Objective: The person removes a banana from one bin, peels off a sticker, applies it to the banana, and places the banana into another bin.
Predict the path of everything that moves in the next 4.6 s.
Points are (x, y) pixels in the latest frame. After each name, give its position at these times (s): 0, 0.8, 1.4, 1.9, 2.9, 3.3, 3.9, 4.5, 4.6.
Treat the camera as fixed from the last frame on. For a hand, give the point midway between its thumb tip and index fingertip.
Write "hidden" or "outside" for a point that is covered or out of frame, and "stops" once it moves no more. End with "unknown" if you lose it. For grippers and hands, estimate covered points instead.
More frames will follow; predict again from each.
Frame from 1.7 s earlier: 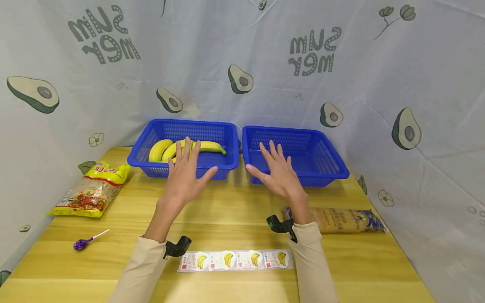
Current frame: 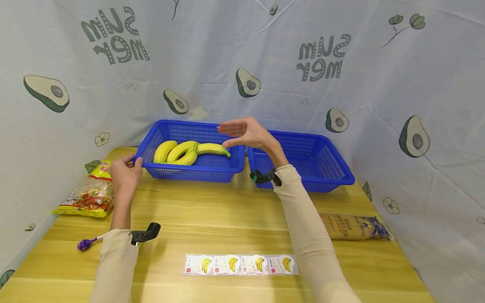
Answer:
yellow banana with green tips: (209, 149) (209, 149) (209, 149) (209, 149) (212, 146) (214, 139) (221, 136) (230, 146) (231, 148)
right hand: (230, 134) (216, 128) (215, 136) (218, 142) (226, 146) (230, 137) (237, 135) (247, 144) (248, 146)

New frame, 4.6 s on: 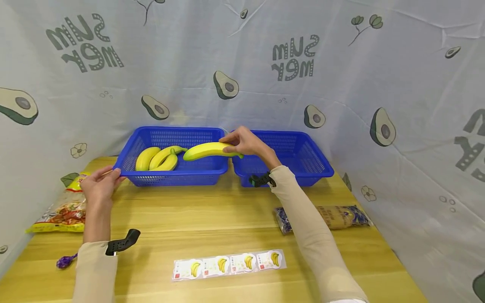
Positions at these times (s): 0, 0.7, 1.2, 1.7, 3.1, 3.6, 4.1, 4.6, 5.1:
yellow banana with green tips: (211, 149) (220, 164) (224, 180) (229, 195) (234, 211) stops
left hand: (125, 168) (125, 168) (125, 168) (126, 168) (117, 165) (167, 152) (238, 199) (262, 249) (261, 266)
right hand: (229, 147) (237, 163) (241, 179) (245, 194) (249, 210) stops

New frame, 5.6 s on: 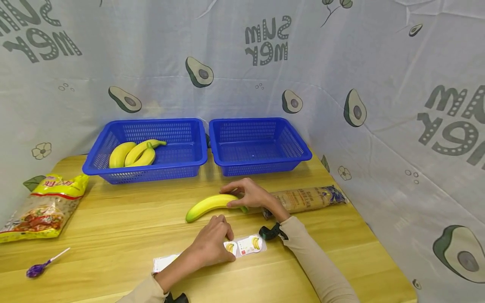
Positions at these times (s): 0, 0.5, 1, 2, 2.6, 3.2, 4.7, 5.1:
strip of banana stickers: (210, 254) (210, 256) (208, 259) (201, 238) (202, 234) (203, 234) (205, 237) (202, 244)
white banana sticker: (250, 245) (251, 247) (248, 247) (239, 230) (238, 224) (238, 223) (239, 219) (238, 216)
left hand: (242, 255) (242, 255) (239, 254) (234, 234) (233, 230) (234, 229) (234, 228) (235, 236)
right hand: (231, 200) (232, 200) (234, 195) (237, 221) (239, 224) (239, 222) (246, 214) (247, 209)

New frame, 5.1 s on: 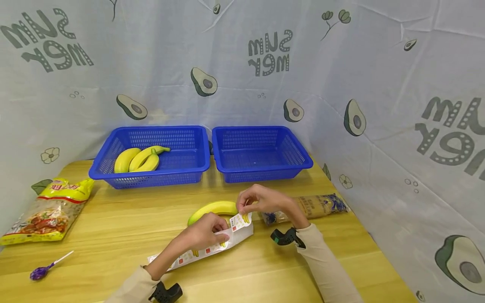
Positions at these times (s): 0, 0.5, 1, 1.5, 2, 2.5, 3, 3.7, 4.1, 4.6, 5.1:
white banana sticker: (240, 221) (237, 218) (235, 213) (229, 211) (223, 206) (221, 205) stops
left hand: (237, 241) (238, 248) (237, 245) (228, 212) (222, 207) (219, 205) (221, 207) (220, 206) (220, 207) stops
right hand: (249, 215) (246, 211) (244, 208) (239, 205) (239, 202) (237, 201) (236, 202) (235, 202) (231, 203) (231, 206) (232, 207)

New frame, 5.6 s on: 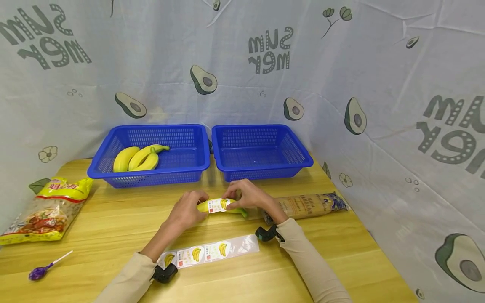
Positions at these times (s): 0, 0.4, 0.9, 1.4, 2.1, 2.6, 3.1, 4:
yellow banana with green tips: (215, 205) (216, 205) (218, 201) (219, 199) (231, 189) (243, 172) (246, 156) (242, 139)
white banana sticker: (218, 205) (219, 204) (220, 200) (222, 198) (233, 189) (245, 172) (249, 156) (244, 137)
left hand: (215, 209) (216, 209) (217, 205) (218, 202) (221, 197) (225, 190) (228, 173) (228, 169)
right hand: (232, 206) (233, 202) (235, 195) (237, 192) (249, 183) (261, 166) (264, 151) (259, 133)

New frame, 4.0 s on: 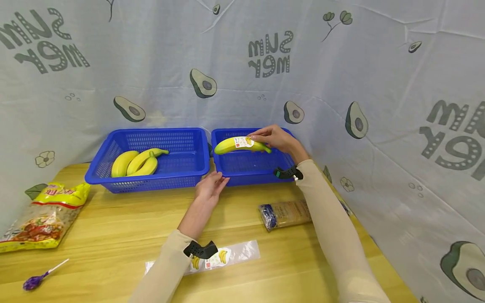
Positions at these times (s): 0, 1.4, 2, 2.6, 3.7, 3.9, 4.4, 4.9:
yellow banana with green tips: (242, 143) (240, 149) (241, 150) (238, 153) stops
white banana sticker: (244, 141) (242, 147) (243, 150) (240, 153) stops
left hand: (228, 173) (228, 173) (226, 173) (228, 173) (224, 175) (216, 178) (178, 182) (140, 181)
right hand: (259, 137) (259, 144) (259, 150) (264, 144) (246, 127) (239, 132) (219, 140) (197, 148)

